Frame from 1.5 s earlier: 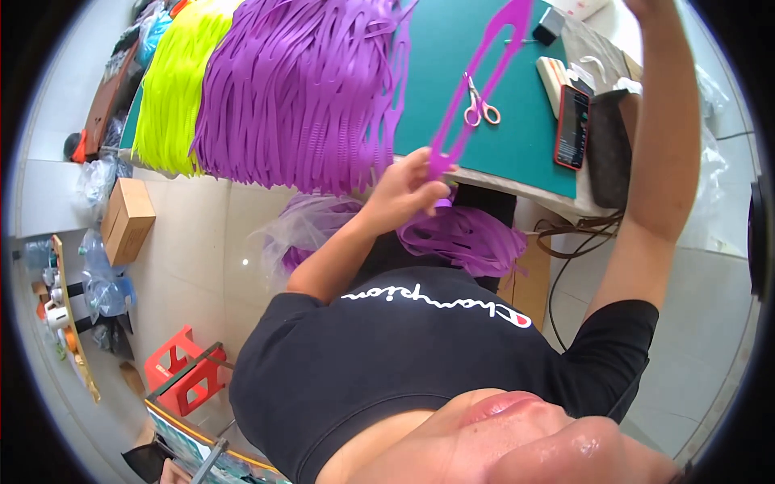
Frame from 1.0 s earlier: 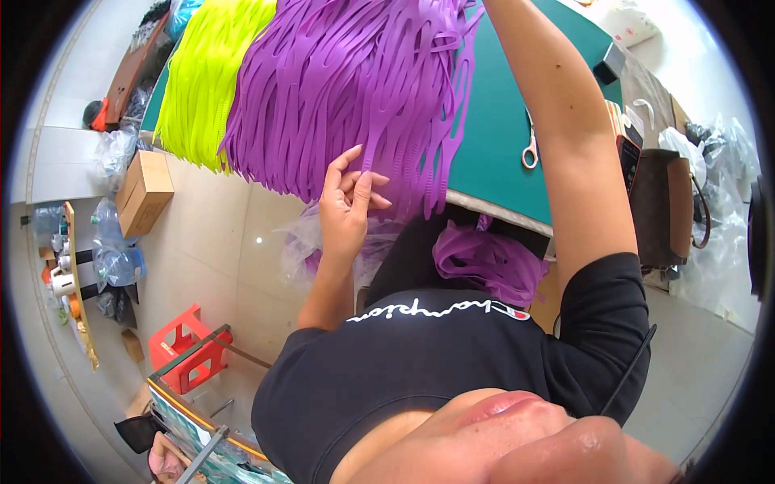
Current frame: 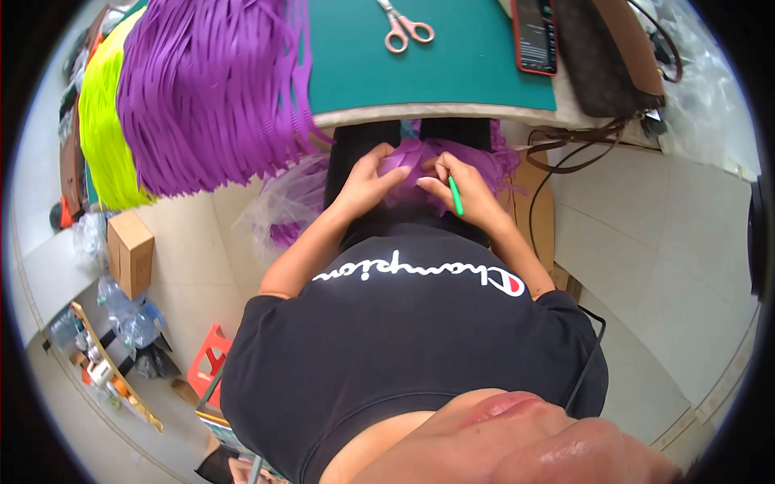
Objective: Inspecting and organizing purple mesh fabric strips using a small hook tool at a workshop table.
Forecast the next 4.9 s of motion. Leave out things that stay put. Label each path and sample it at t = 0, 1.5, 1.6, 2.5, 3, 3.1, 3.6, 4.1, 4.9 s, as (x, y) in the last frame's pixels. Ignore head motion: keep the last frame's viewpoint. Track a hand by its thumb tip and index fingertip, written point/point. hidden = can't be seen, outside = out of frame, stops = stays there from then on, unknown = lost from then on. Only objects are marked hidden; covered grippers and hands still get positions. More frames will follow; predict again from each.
green-handled hook tool: (455, 195) (505, 171) (507, 176) (505, 158) (561, 155) (620, 162) (527, 178) (478, 212) (600, 210)
bunch of purple straps: (421, 167) (412, 158) (413, 158) (407, 149) (425, 161) (440, 177) (415, 156) (408, 154) (419, 177)
left hand: (407, 171)/(399, 161) (400, 173)/(405, 132) (399, 173)/(410, 134) (418, 140)/(420, 131) (429, 179)/(428, 173) (426, 196)/(423, 189) (428, 152)/(432, 154) (423, 144)/(425, 148) (387, 153)/(387, 148)
right hand: (424, 180)/(450, 178) (472, 141)/(483, 152) (468, 143)/(486, 152) (466, 150)/(461, 141) (537, 118)/(541, 113) (598, 113)/(600, 111) (483, 155)/(483, 146) (446, 176)/(448, 169) (579, 210)/(592, 196)

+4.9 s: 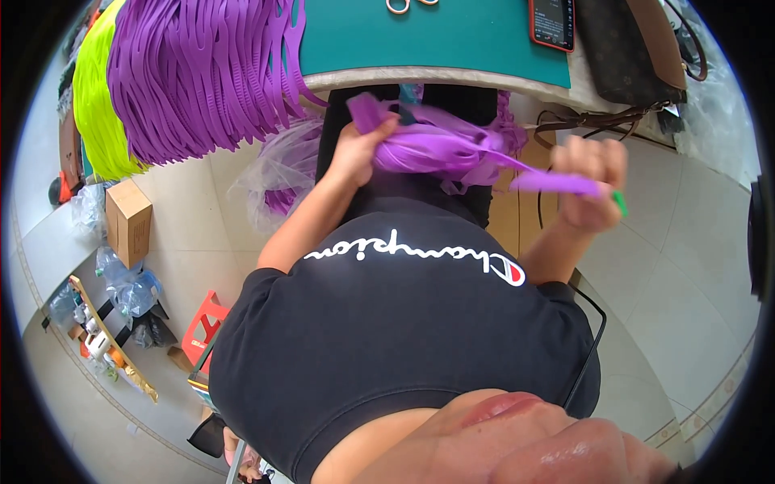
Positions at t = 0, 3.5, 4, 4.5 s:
green-handled hook tool: (619, 201) hidden hidden (467, 128)
bunch of purple straps: (424, 148) (402, 151) (402, 151) (382, 145)
purple slotted strap: (533, 177) outside (269, 37) hidden
left hand: (390, 120)/(391, 115) (362, 107)/(375, 90) (241, 163)/(218, 149) (362, 131)/(350, 122)

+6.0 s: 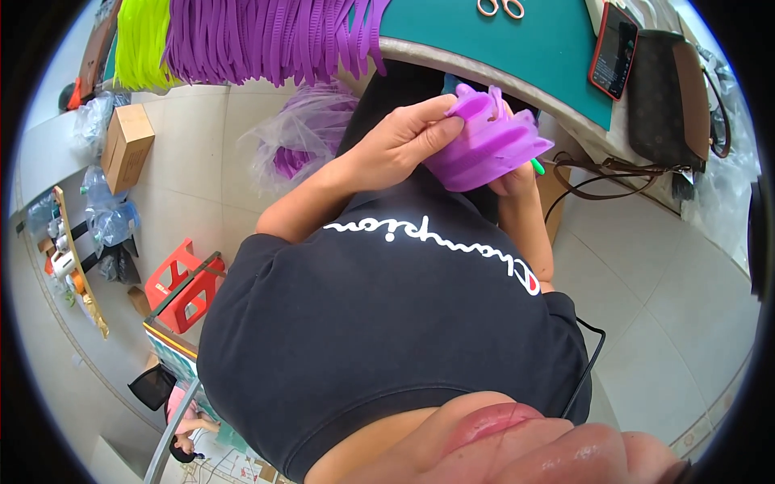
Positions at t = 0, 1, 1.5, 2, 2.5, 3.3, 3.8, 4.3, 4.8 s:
green-handled hook tool: (536, 165) (578, 151) (531, 148) (505, 160) (560, 182) (632, 221) (563, 129) (551, 122) (529, 115)
bunch of purple straps: (484, 143) (453, 134) (426, 145) (426, 127) (459, 142) (451, 123) (452, 113) (476, 118) (443, 108)
left hand: (453, 120)/(471, 113) (384, 62)/(422, 65) (420, 140)/(433, 126) (449, 128)/(455, 114) (437, 172)/(448, 164) (437, 116)/(457, 106) (454, 89)/(467, 87) (479, 113)/(480, 95) (457, 95)/(456, 79)
right hand: (498, 133)/(476, 103) (538, 110)/(551, 110) (497, 102)/(514, 112) (464, 132)/(480, 126) (490, 164)/(485, 159) (639, 171)/(627, 189) (526, 109)/(524, 103) (510, 113)/(506, 114) (502, 100)/(490, 96)

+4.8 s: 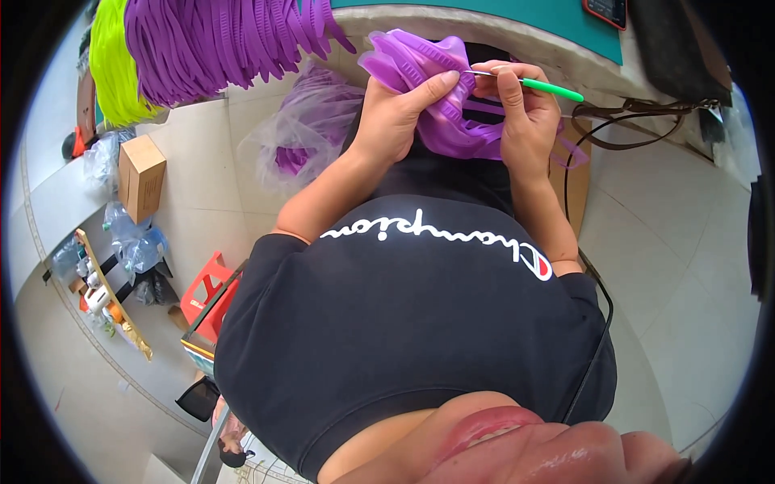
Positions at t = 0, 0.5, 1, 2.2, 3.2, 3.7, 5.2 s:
green-handled hook tool: (545, 87) (544, 91) (715, 136) (490, 119) (595, 131) (719, 174) (569, 169)
bunch of purple straps: (436, 94) (429, 92) (468, 150) (392, 104) (445, 118) (452, 115) (452, 115)
purple slotted strap: hidden hidden hidden hidden (642, 141) (569, 91) (430, 102)
left hand: (452, 75)/(448, 55) (448, 77)/(444, 56) (440, 187)/(448, 162) (411, 63)/(412, 70) (354, 84)/(350, 70) (435, 146)/(427, 89) (397, 97)/(373, 28)
right hand: (508, 73)/(493, 69) (506, 76)/(493, 72) (686, 67)/(682, 58) (462, 102)/(460, 96) unknown

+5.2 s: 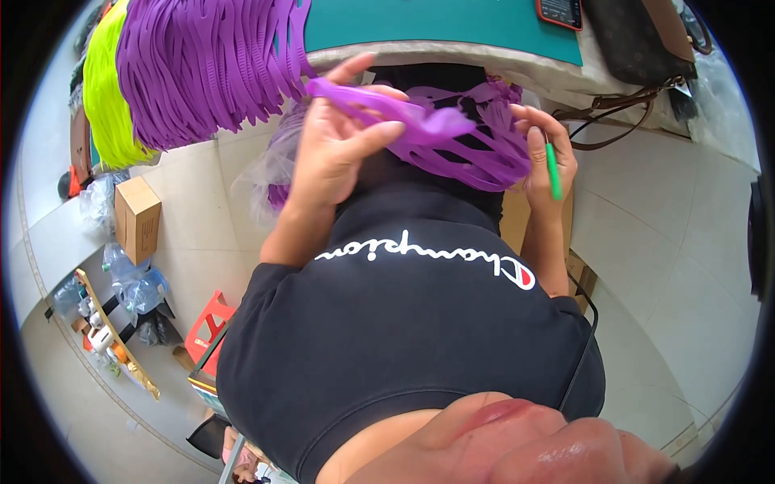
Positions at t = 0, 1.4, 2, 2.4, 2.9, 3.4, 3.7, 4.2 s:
green-handled hook tool: (552, 167) (554, 122) (615, 116) (429, 116) hidden hidden hidden (504, 153)
bunch of purple straps: (466, 151) (466, 151) (466, 151) (466, 151) (466, 151) (466, 151) (466, 151) (446, 128)
purple slotted strap: (418, 121) (443, 121) (258, 137) (297, 135) outside outside hidden hidden
left hand: (388, 118)/(361, 58) (432, 149)/(434, 105) (233, 207)/(259, 157) (308, 211)/(352, 163) (230, 155)/(241, 139) (228, 107)/(214, 86) (279, 164)/(285, 160) (398, 119)/(379, 104)
right hand: (524, 131)/(523, 116) (508, 84)/(503, 79) (598, 95)/(593, 94) (382, 134)/(412, 94) unknown

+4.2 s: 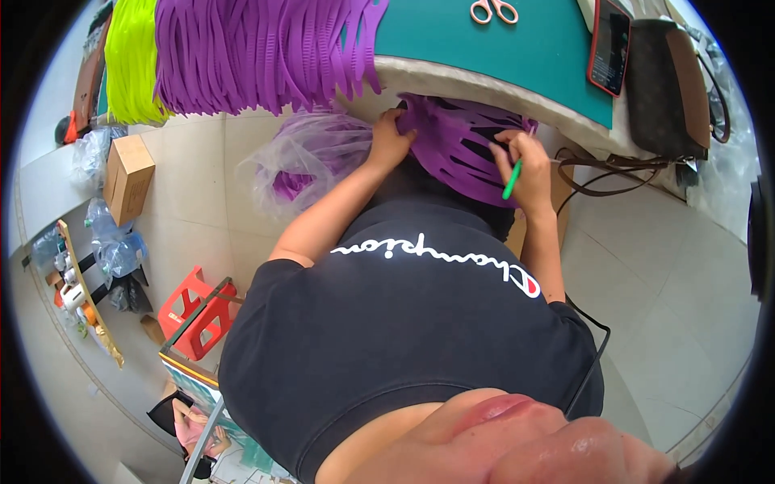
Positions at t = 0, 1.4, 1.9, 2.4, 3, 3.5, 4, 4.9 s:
green-handled hook tool: (512, 178) (501, 157) (523, 164) (519, 161) (642, 167) hidden hidden outside
bunch of purple straps: (460, 145) (438, 152) (437, 147) (434, 146) (464, 188) (456, 169) (425, 139) (479, 155)
left hand: (416, 128)/(400, 111) (430, 136)/(441, 129) (450, 146)/(445, 126) (448, 148)/(443, 124) (452, 235)/(467, 213) (464, 203)/(472, 190) (447, 167)/(454, 160) (484, 169)/(486, 162)
right hand: (498, 146)/(517, 154) (473, 128)/(467, 117) (488, 150)/(482, 145) (482, 150)/(476, 145) (622, 135)/(618, 130) outside outside outside

